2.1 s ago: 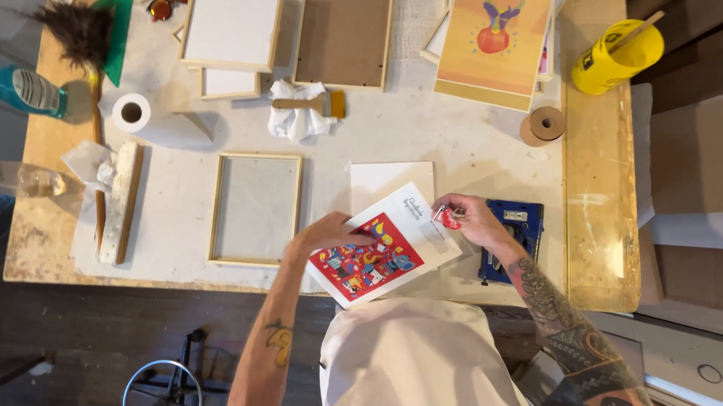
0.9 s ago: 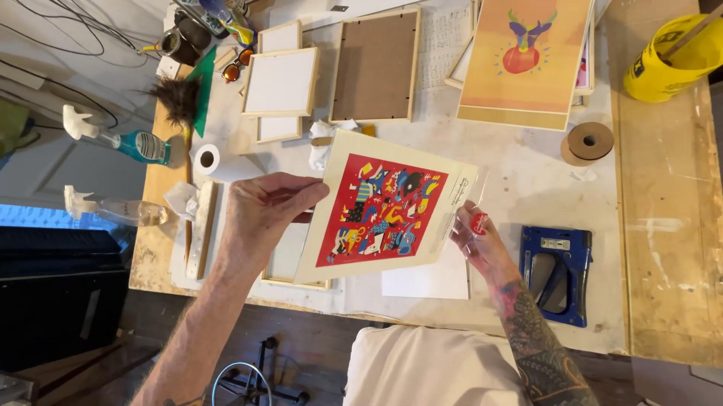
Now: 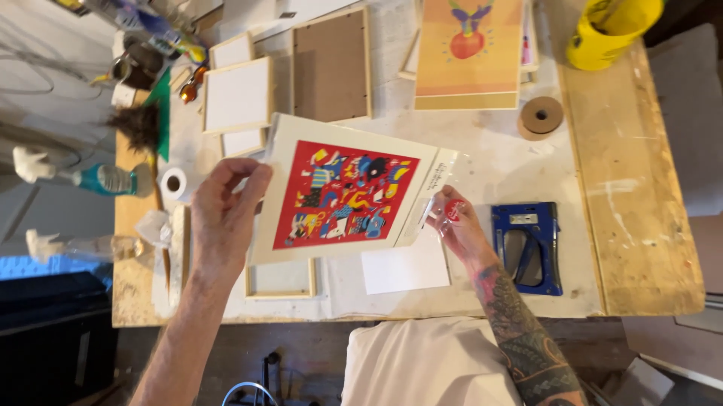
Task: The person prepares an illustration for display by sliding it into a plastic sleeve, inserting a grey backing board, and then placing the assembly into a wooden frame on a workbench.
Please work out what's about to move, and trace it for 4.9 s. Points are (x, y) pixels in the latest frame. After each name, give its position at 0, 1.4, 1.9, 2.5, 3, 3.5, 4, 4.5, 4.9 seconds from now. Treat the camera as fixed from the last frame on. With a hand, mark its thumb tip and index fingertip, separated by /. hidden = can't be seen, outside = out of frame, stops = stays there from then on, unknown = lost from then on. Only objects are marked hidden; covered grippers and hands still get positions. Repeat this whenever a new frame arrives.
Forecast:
red illustration in clear plastic sleeve with grey backing board: (352, 195) (340, 194) (370, 215) (361, 198) (364, 189) (371, 187) (372, 182) (374, 176) (355, 175)
left hand: (261, 173)/(261, 170) (239, 179)/(240, 183) (285, 210)/(285, 211) (288, 180)/(287, 176) (292, 161)/(292, 162) (302, 170)/(305, 153) (306, 161)/(313, 141) (299, 150)/(304, 127) (249, 141)/(255, 122)
right hand: (436, 199)/(440, 195) (451, 178)/(449, 176) (461, 198)/(459, 194) (443, 194)/(443, 186) (437, 187)/(437, 178) (443, 179)/(437, 167) (444, 180)/(447, 171) (448, 177)/(448, 171) (445, 185)/(451, 178)

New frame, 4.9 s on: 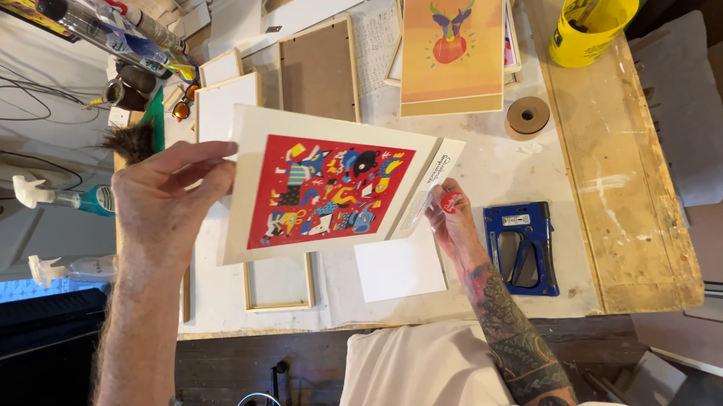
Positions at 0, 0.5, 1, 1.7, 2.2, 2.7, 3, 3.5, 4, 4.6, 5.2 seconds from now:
red illustration in clear plastic sleeve with grey backing board: (339, 191) (337, 200) (337, 271) (360, 304) (391, 248) (378, 247) (374, 240) (390, 240) (383, 239) (386, 231) (386, 233)
left hand: (226, 167)/(231, 148) (212, 180)/(218, 177) (226, 260)/(220, 256) (283, 327)/(330, 263) (316, 273)/(333, 268) (313, 276)/(326, 279) (301, 263)/(313, 269) (322, 263)/(331, 263) (319, 270)/(325, 268) (356, 241)/(338, 226) (350, 281)/(333, 276)
right hand: (433, 193)/(439, 185) (441, 194)/(447, 195) (438, 311)/(438, 297) (409, 307)/(383, 294) (443, 204)/(442, 192) (432, 194)/(430, 187) (446, 181)/(443, 174) (452, 191)/(449, 179) (437, 180)/(437, 170) (449, 178)/(450, 168) (441, 211)/(450, 203)

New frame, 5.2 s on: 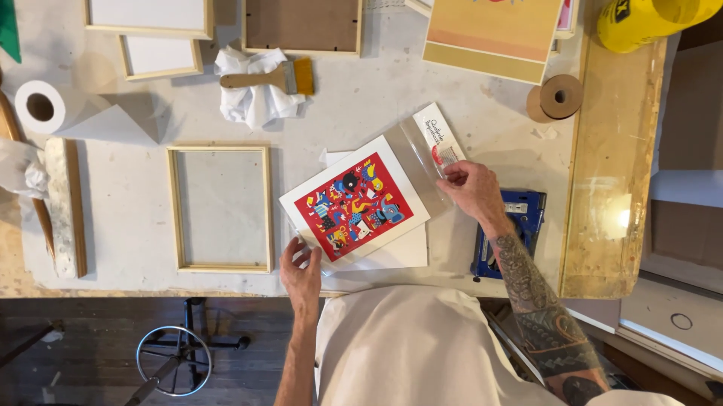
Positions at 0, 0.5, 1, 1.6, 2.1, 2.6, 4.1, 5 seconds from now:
red illustration in clear plastic sleeve with grey backing board: (368, 197) (367, 198) (361, 199) (325, 188) (365, 177) (344, 173) (354, 188) (335, 196)
left hand: (321, 249)/(297, 239) (308, 241)/(301, 242) (292, 242)/(288, 241) (233, 231)/(230, 229) (298, 259)/(317, 246) (235, 234)/(264, 197) (196, 230)/(203, 208) (205, 246)/(222, 218)
right hand: (435, 184)/(443, 174) (427, 183)/(429, 178) (427, 184)/(427, 175) (399, 190)/(396, 183) (388, 196)/(395, 193) (399, 197)/(400, 190) (409, 212)/(427, 228) (400, 221)/(389, 205)

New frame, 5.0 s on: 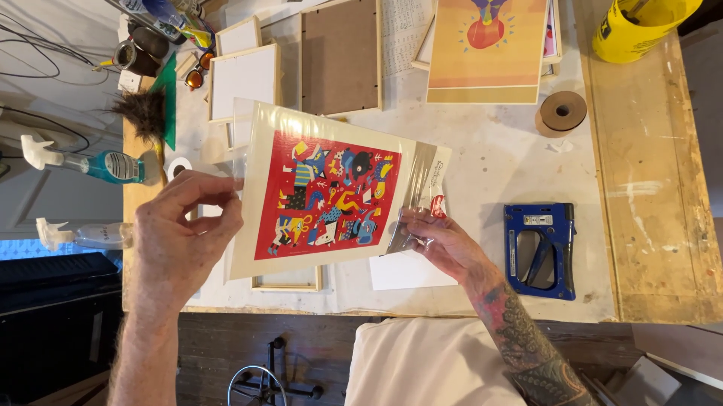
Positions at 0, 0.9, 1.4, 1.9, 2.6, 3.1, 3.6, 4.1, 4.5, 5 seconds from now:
red illustration in clear plastic sleeve with grey backing board: (337, 195) (389, 245) (401, 258) (402, 256) (401, 254) (402, 249) (403, 249) (404, 242) (404, 234) (407, 232)
left hand: (234, 206)/(243, 189) (326, 271)/(323, 264) (358, 303)/(353, 300) (359, 302)/(353, 298) (358, 297)/(354, 292) (359, 290)/(356, 285) (355, 290)/(351, 283) (355, 288)/(350, 283) (357, 286)/(353, 282) (361, 285)/(355, 283)
right hand: (410, 227)/(401, 215) (442, 258)/(442, 247) (449, 239)/(456, 230) (460, 229)/(468, 221) (455, 231)/(463, 224) (454, 230)/(461, 223) (456, 226)/(463, 217) (452, 217)/(458, 206) (453, 201)/(461, 187) (460, 186)/(466, 175)

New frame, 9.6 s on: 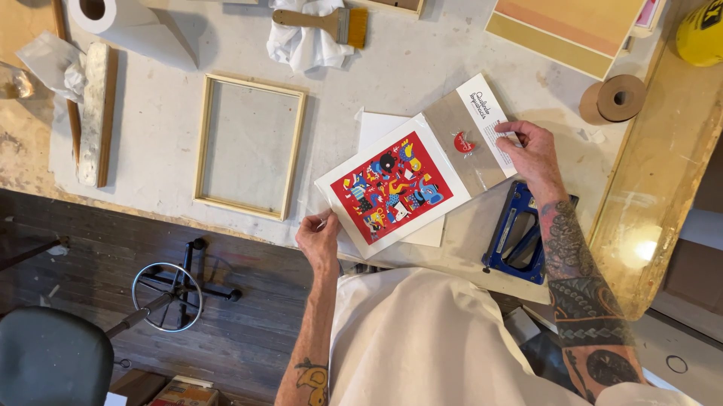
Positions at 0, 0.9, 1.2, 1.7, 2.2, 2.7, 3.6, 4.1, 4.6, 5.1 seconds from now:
left hand: (337, 214)/(329, 219) (335, 216)/(328, 218) (353, 214)/(336, 211) (347, 220)/(342, 215) (346, 220)/(342, 212) (351, 219)/(342, 212) stops
right hand: (493, 143)/(494, 128) (494, 142)/(494, 127) (492, 143)/(493, 127) (493, 142)/(494, 126) (493, 142)/(494, 127) (475, 147)/(486, 133) (456, 175)/(461, 172) (451, 175)/(457, 174) (450, 169)/(461, 170) (455, 167)/(463, 167)

